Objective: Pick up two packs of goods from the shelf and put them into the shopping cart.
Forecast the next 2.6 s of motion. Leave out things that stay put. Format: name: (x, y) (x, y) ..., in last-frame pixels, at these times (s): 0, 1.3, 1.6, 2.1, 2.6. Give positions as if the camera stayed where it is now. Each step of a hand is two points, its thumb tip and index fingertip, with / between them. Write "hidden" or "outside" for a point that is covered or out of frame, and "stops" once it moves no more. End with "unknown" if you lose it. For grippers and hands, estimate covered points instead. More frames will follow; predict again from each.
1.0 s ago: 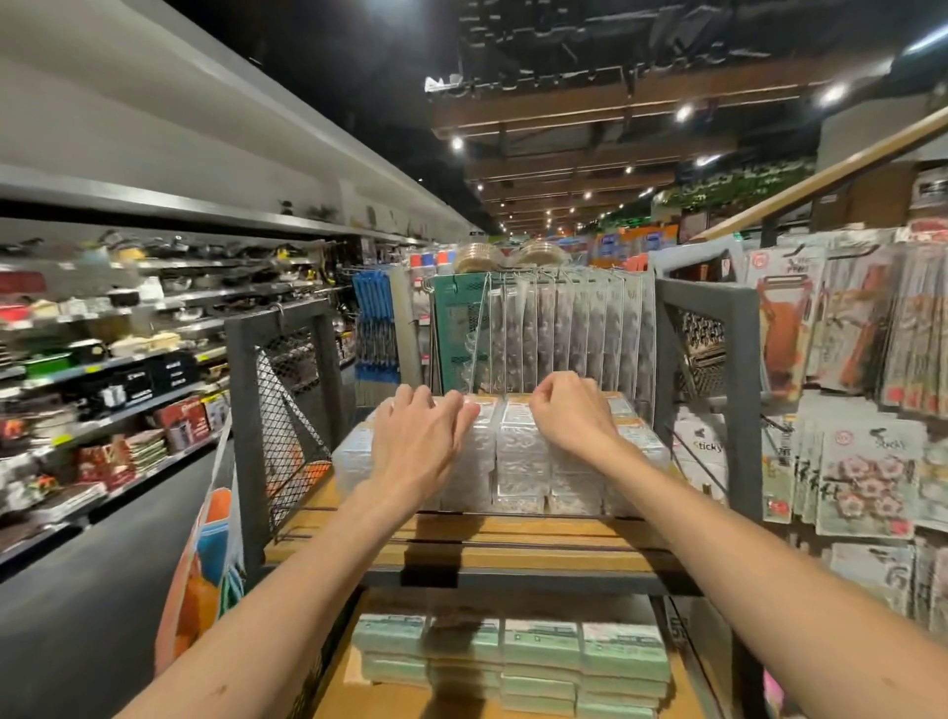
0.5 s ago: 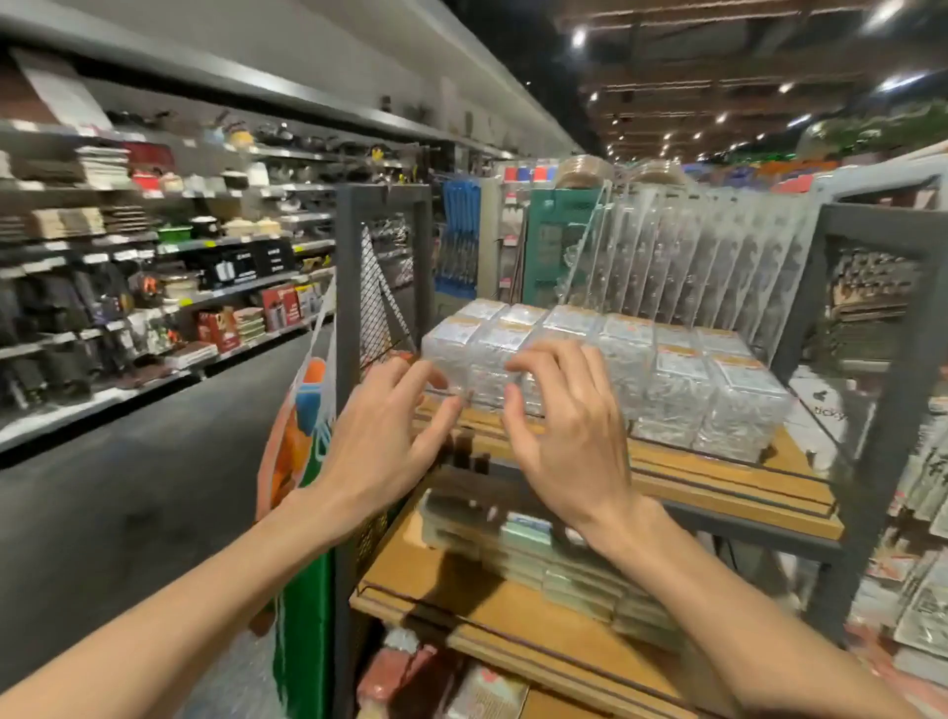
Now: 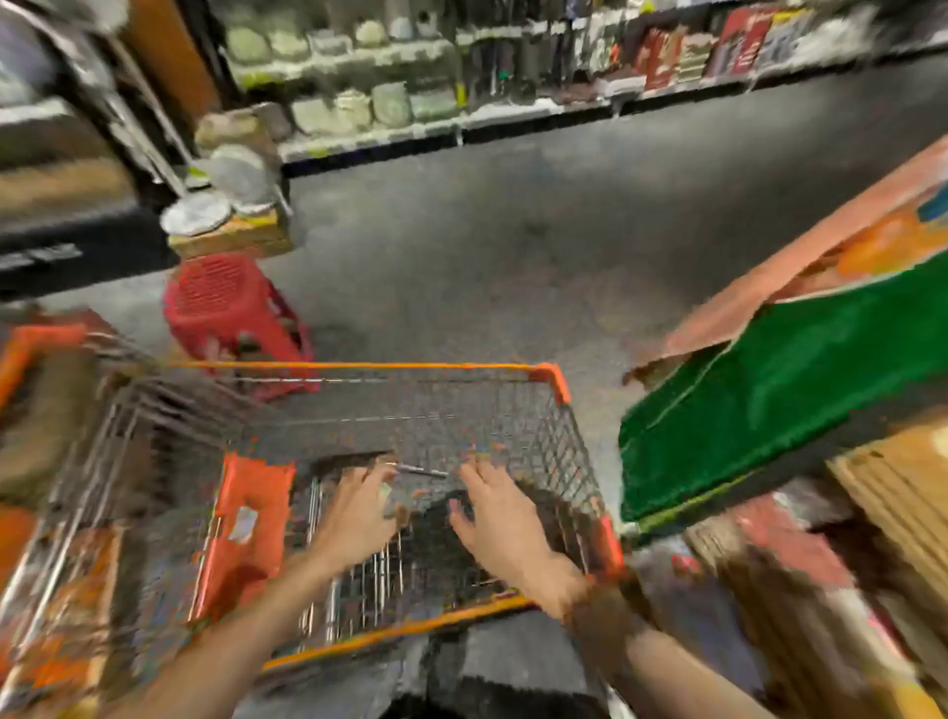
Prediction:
clear plastic pack with pale green label: hidden (373, 474) (408, 422) (803, 458) outside
left hand: (411, 514)/(402, 476) (364, 502)/(356, 475) (390, 429)/(409, 400) (728, 367)/(731, 290) outside
right hand: (456, 500)/(457, 483) (363, 504)/(386, 487) (431, 410)/(487, 394) (860, 505)/(853, 521) outside

